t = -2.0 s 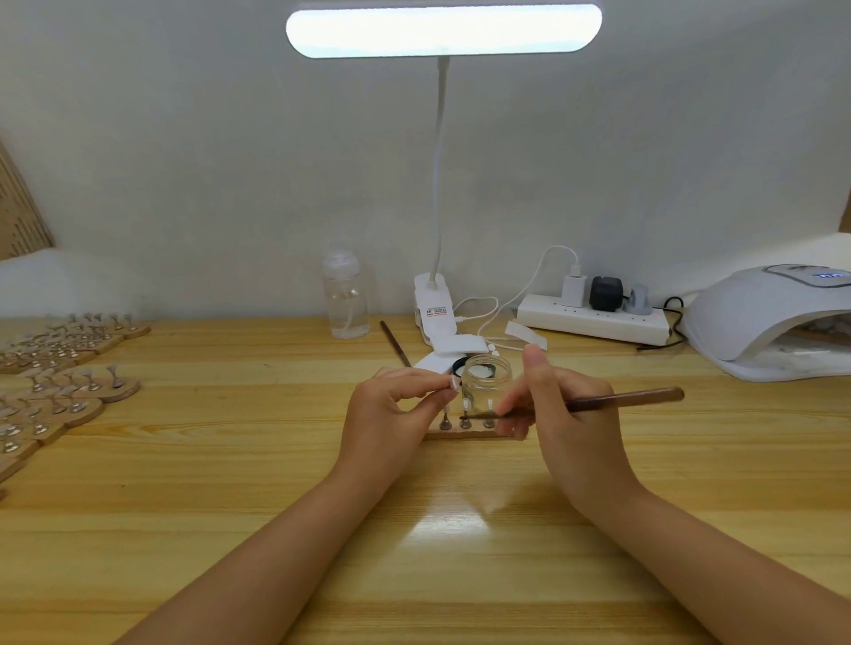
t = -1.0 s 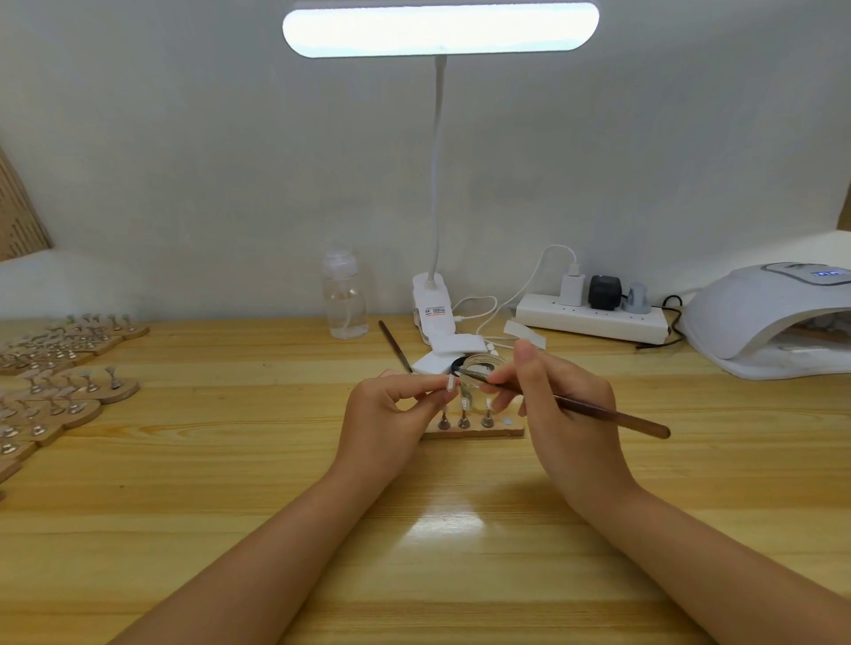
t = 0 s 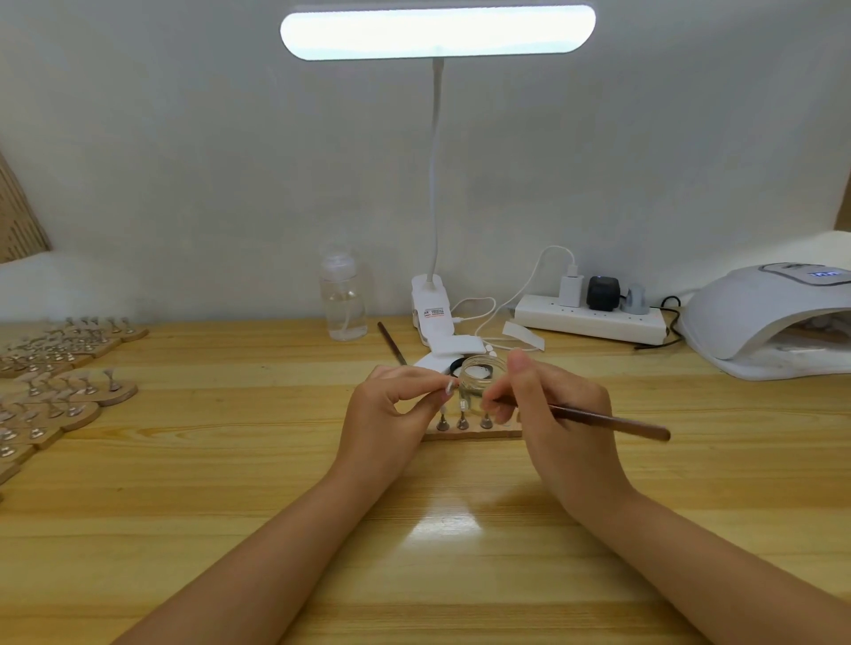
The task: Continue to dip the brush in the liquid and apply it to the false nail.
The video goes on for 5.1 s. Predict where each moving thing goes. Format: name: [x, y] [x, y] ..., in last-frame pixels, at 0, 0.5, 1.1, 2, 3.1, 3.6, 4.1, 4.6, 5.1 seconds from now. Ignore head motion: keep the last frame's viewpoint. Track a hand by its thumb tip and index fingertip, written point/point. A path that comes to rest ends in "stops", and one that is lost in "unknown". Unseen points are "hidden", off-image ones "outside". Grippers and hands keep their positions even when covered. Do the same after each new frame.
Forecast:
brown-handled nail brush: [564, 412] [566, 413] [556, 415] [557, 406] [576, 396] [556, 416] [556, 411] [565, 408] [572, 405]
right hand: [507, 345]/[478, 395] [507, 344]/[483, 397] [507, 354]/[475, 394] [506, 341]/[480, 392] [540, 338]/[493, 381] [500, 354]/[476, 410] [506, 347]/[479, 394] [517, 351]/[483, 391] [522, 348]/[486, 394]

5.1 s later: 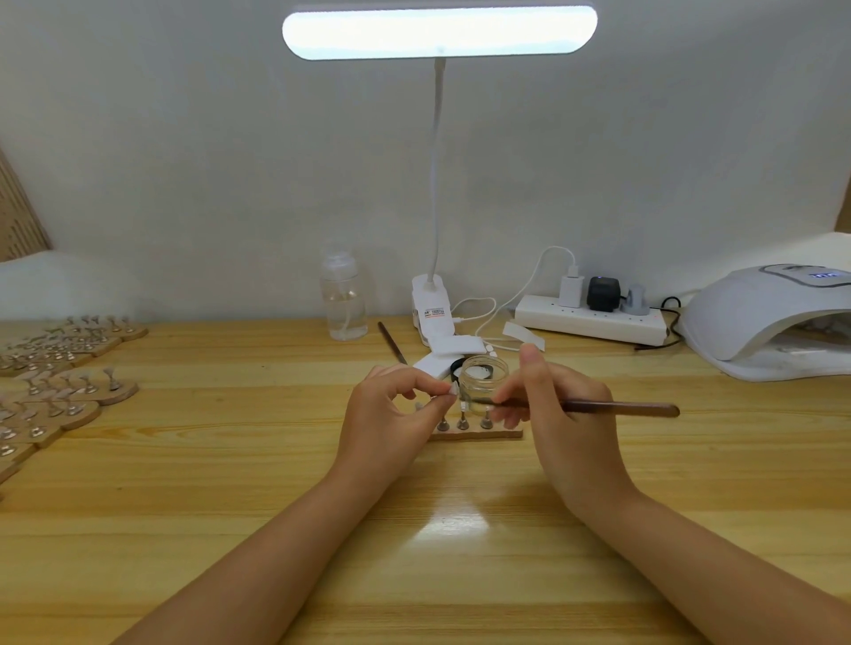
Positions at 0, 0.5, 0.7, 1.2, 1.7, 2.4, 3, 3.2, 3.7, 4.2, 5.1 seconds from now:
left hand: [455, 397]/[457, 391] [457, 397]/[458, 391] [458, 399]/[458, 394] [458, 401]/[459, 394] [455, 394]/[464, 375] [454, 395]/[467, 376] [458, 399]/[467, 384] stops

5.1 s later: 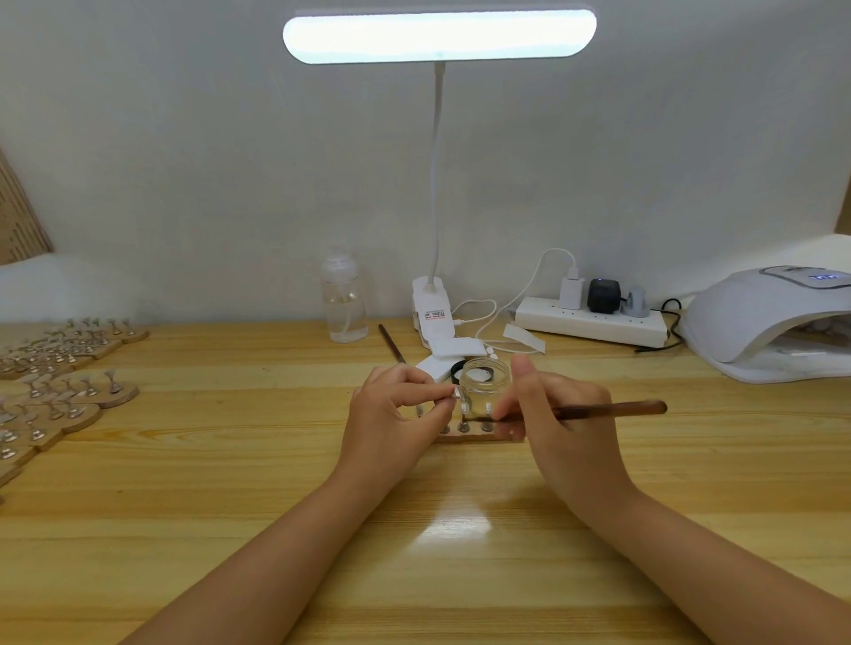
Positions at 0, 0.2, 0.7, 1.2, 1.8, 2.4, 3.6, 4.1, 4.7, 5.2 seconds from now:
brown-handled nail brush: [564, 414] [556, 418] [567, 414] [570, 408] [573, 403] [580, 403] [567, 411] [558, 418] [576, 411] [562, 417]
false nail on metal stand: [455, 394] [455, 395] [455, 394] [456, 397] [456, 399] [454, 395] [513, 407] [506, 419] stops
left hand: [458, 399]/[467, 386] [458, 400]/[467, 382] [459, 402]/[464, 383] [461, 403]/[467, 387] [461, 407]/[466, 393] [462, 405]/[465, 394] [457, 441]/[433, 356] [446, 440]/[444, 376] [449, 438]/[451, 404] [449, 438]/[451, 409]
right hand: [512, 350]/[486, 409] [502, 357]/[481, 405] [508, 350]/[488, 400] [519, 351]/[489, 403] [533, 346]/[493, 402] [566, 336]/[504, 358] [507, 404]/[508, 389] [498, 415]/[502, 397] [548, 359]/[483, 374] [507, 363]/[479, 409]

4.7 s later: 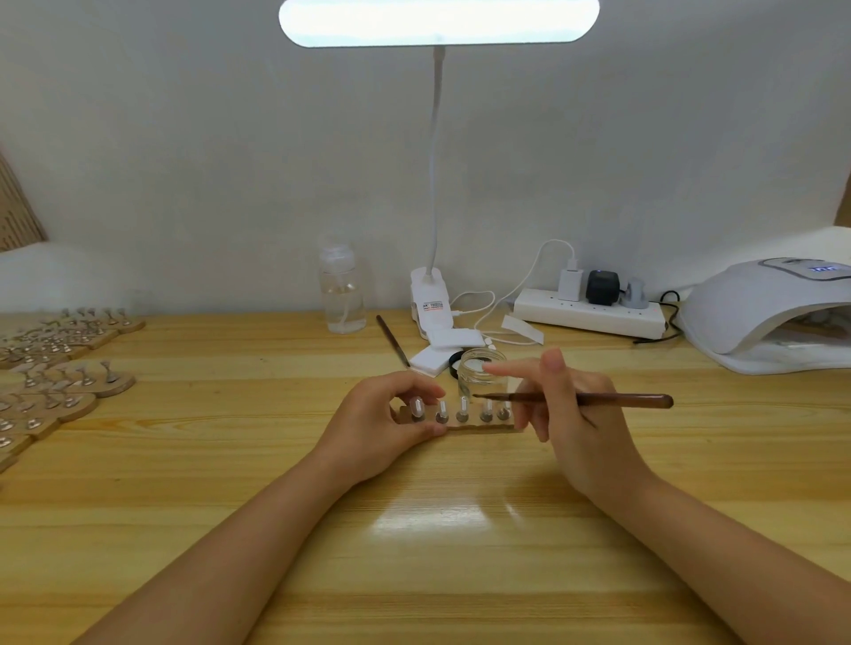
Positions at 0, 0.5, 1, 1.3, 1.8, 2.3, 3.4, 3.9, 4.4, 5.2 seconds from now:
brown-handled nail brush: [574, 399] [560, 406] [585, 398] [579, 401] [613, 389] [559, 411] [554, 405] [583, 395] [555, 425] [546, 425]
false nail on metal stand: [418, 410] [418, 410] [418, 410] [418, 410] [418, 410] [418, 410] [428, 421] [433, 416] [415, 392] [410, 401]
left hand: [447, 428]/[450, 394] [447, 428]/[449, 399] [447, 428]/[449, 399] [447, 428]/[450, 399] [448, 429]/[448, 399] [451, 427]/[449, 404] [455, 428]/[444, 411] [449, 425]/[441, 417] [437, 399]/[431, 394] [432, 408]/[437, 387]
right hand: [547, 347]/[481, 362] [506, 352]/[478, 398] [546, 353]/[508, 407] [534, 352]/[503, 409] [573, 340]/[529, 398] [509, 360]/[471, 406] [499, 350]/[465, 387] [553, 380]/[539, 349] [540, 384]/[507, 360] [540, 389]/[514, 368]

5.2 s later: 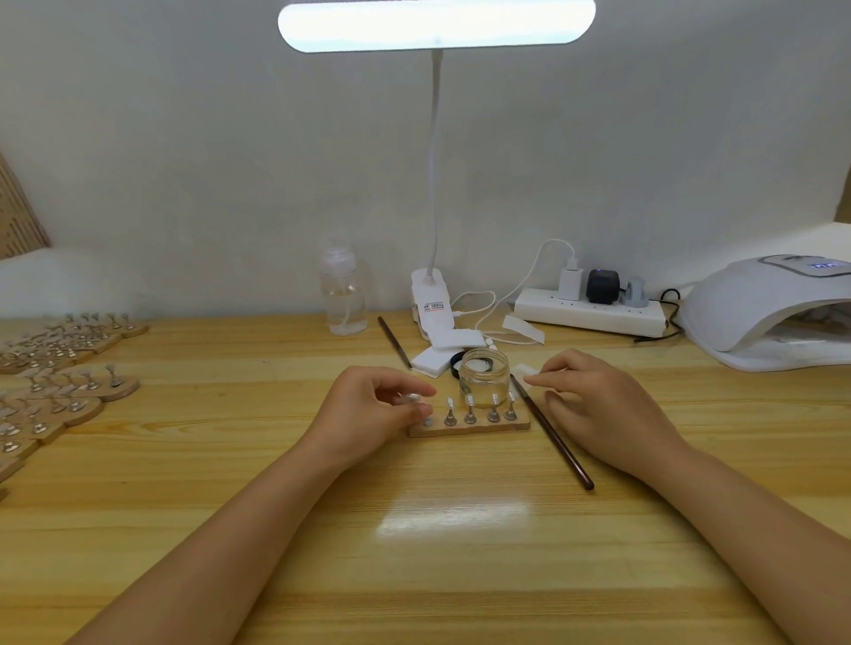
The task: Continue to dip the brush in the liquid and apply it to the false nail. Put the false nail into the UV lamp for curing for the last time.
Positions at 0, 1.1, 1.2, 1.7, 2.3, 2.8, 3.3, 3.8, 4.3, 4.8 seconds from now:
wooden false nail holder strip: [469, 423] [470, 425] [470, 423] [506, 381] [771, 348] [803, 335] [806, 332] [813, 333] stops
wooden false nail holder strip: hidden hidden hidden hidden hidden hidden [835, 332] outside outside outside
false nail on metal stand: [511, 410] [511, 410] [511, 410] [556, 370] [814, 339] [837, 324] [838, 323] [846, 325] stops
false nail on metal stand: [412, 402] [425, 404] [421, 407] [456, 372] [718, 340] [759, 334] stops
left hand: [434, 408]/[438, 387] [434, 417]/[437, 351] [435, 417]/[437, 351] [477, 408]/[469, 370] [740, 355]/[724, 325] [774, 346]/[755, 320] [768, 349]/[776, 319] [770, 349]/[778, 322] [776, 346]/[756, 320] [775, 344]/[754, 319]
right hand: [541, 389]/[515, 368] [499, 422]/[495, 396] [498, 424]/[494, 399] [550, 390]/[537, 371] [810, 354]/[793, 326] [849, 330]/[835, 312] [841, 320]/outside outside outside outside

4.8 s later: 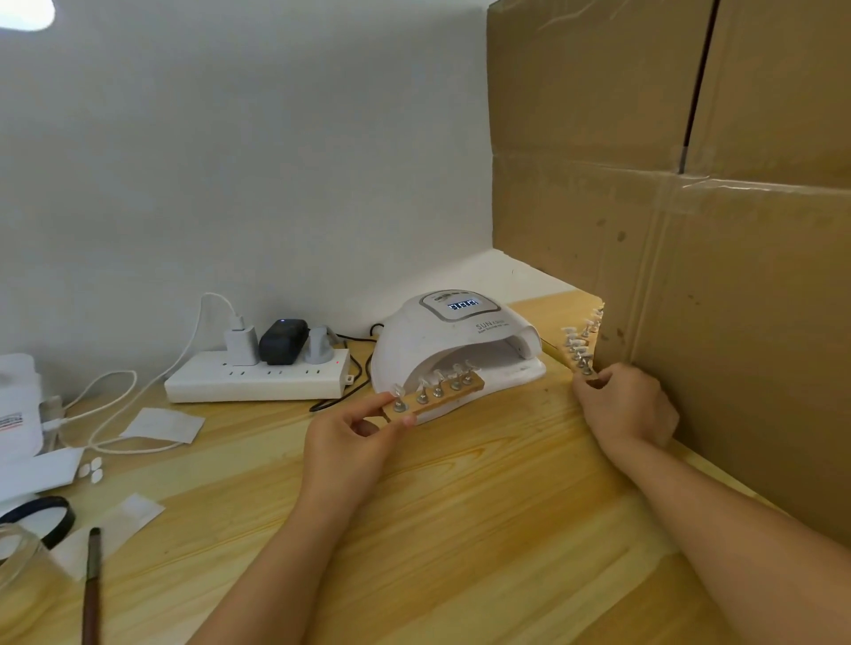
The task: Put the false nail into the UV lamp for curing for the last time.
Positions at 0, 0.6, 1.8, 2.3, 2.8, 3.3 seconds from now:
wooden false nail holder strip: [435, 396] [432, 398] [504, 380] [471, 362] stops
wooden false nail holder strip: [582, 362] [569, 354] [567, 350] [567, 350] hidden hidden
left hand: [410, 407]/[396, 378] [411, 409]/[397, 382] [388, 397]/[378, 361] [380, 429]/[386, 368] stops
right hand: [582, 369]/[594, 385] [550, 358]/[578, 387] [522, 390]/[536, 402] [476, 350]/[510, 349] [461, 283]/[445, 270] [454, 286]/[445, 301]

